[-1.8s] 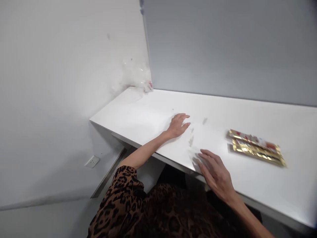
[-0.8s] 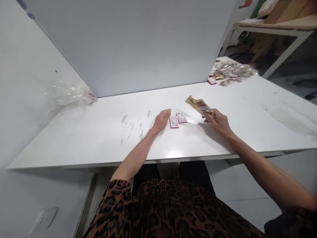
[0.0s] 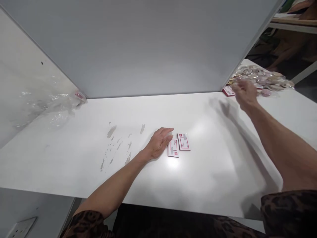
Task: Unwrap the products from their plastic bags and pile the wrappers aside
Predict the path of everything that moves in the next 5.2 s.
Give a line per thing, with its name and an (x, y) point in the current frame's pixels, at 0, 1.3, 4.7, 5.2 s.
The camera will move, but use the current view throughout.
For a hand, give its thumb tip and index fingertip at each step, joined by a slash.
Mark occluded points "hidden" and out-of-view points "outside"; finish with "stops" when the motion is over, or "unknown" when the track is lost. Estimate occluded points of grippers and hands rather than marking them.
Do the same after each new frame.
small red and white card pack: (184, 141) (189, 136) hidden hidden
left hand: (172, 135)/(175, 130) (180, 147)/(181, 138) (135, 116)/(137, 114) (90, 108)/(78, 107)
right hand: (230, 83)/(232, 84) (195, 128)/(198, 130) (101, 202)/(95, 217) (89, 210)/(95, 214)

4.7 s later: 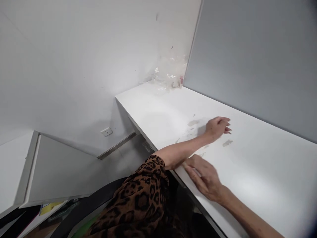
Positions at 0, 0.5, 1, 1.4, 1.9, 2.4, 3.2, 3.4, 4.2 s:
clear plastic bag: hidden hidden hidden (182, 93) (226, 140) (236, 149) (233, 151) (230, 151) (234, 156)
red and white card pack: hidden hidden hidden (183, 92) (231, 141) (248, 154) (241, 162) (237, 162) (240, 168)
clear plastic bag: hidden hidden hidden hidden (222, 137) (235, 148) (233, 150) (230, 151) (232, 155)
left hand: (228, 122)/(231, 122) (182, 89)/(173, 84) unknown
right hand: (188, 165)/(183, 170) (166, 159)/(167, 164) (162, 167)/(169, 168) (167, 157)/(168, 164) (171, 159)/(171, 165) (253, 154)/(258, 144) (253, 160)/(252, 157) (250, 164)/(249, 157) (252, 171)/(246, 158)

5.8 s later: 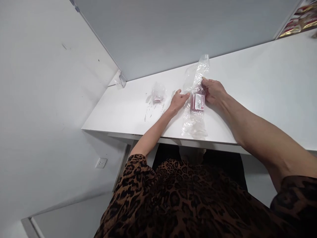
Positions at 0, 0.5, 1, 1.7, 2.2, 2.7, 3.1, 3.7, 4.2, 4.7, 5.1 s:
clear plastic bag: (196, 99) (191, 106) (191, 104) (188, 97) (150, 100) (125, 105) (120, 108) stops
red and white card pack: (198, 102) (191, 97) (194, 95) (211, 90) (222, 87) (218, 86) (215, 86) (226, 84) stops
clear plastic bag: (158, 93) (158, 93) (158, 93) (158, 93) (158, 93) (158, 93) (154, 95) (182, 95) (188, 88) (196, 84) (184, 84)
bunch of red and white card packs: (158, 99) (158, 99) (158, 99) (158, 99) (158, 99) (158, 99) (157, 100) (183, 95) (187, 95) (196, 86) (185, 91)
left hand: (190, 90)/(185, 89) (184, 85)/(181, 95) (175, 82)/(177, 92) (169, 81)/(177, 86) (125, 98)/(131, 97) (120, 111)/(122, 111) (157, 95)/(151, 95) (175, 85)/(175, 86) (171, 82)/(174, 84) (191, 90)/(182, 85) (175, 84)/(175, 89)
right hand: (197, 78)/(203, 82) (192, 79)/(198, 77) (196, 90)/(199, 84) unknown

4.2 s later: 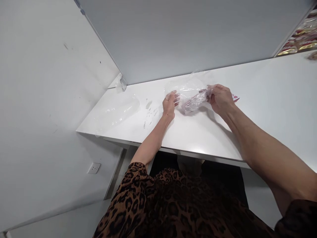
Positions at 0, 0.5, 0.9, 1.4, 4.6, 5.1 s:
clear plastic bag: (191, 97) (199, 94) (187, 93) (188, 95) hidden hidden
bunch of red and white card packs: (189, 104) (198, 96) (187, 100) (187, 102) hidden hidden
left hand: (174, 90)/(177, 92) (194, 100)/(185, 94) (178, 92)/(177, 97) (172, 90)/(176, 92) unknown
right hand: (202, 88)/(211, 90) (207, 80)/(213, 87) (207, 78)/(207, 87) (191, 91)/(200, 95) (184, 109)/(179, 104) (185, 102)/(188, 95)

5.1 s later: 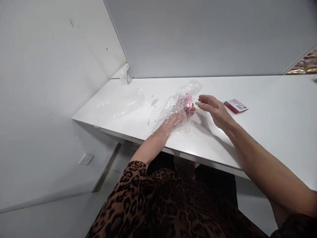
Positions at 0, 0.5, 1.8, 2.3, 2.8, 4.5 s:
clear plastic bag: hidden (198, 113) (207, 104) (199, 107) (193, 106) hidden
bunch of red and white card packs: hidden (204, 117) (227, 93) (211, 100) (218, 100) (193, 120)
right hand: (196, 104)/(198, 98) (198, 89)/(205, 96) (219, 92)/(219, 94) (207, 94)/(209, 99) (211, 88)/(211, 92) (197, 123)/(197, 105)

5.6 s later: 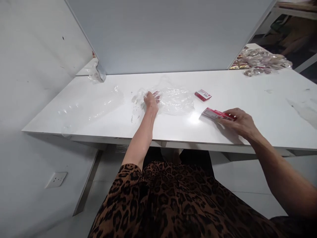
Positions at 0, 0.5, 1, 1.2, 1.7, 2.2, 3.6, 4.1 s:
clear plastic bag: (171, 99) (171, 97) (171, 98) (165, 98) (105, 96) (61, 108) stops
bunch of red and white card packs: (217, 116) (231, 96) (220, 99) stops
left hand: (149, 92)/(151, 91) (148, 92)/(150, 91) (155, 88)/(156, 86) (147, 82)/(145, 80) (73, 99)/(72, 97) (87, 113)/(63, 114) (104, 76)/(93, 73) (101, 80)/(96, 76)
right hand: (216, 118)/(221, 117) (219, 101)/(224, 100) (193, 96)/(197, 90) (183, 102)/(185, 95) (185, 105)/(186, 100) (186, 107)/(186, 105) unknown

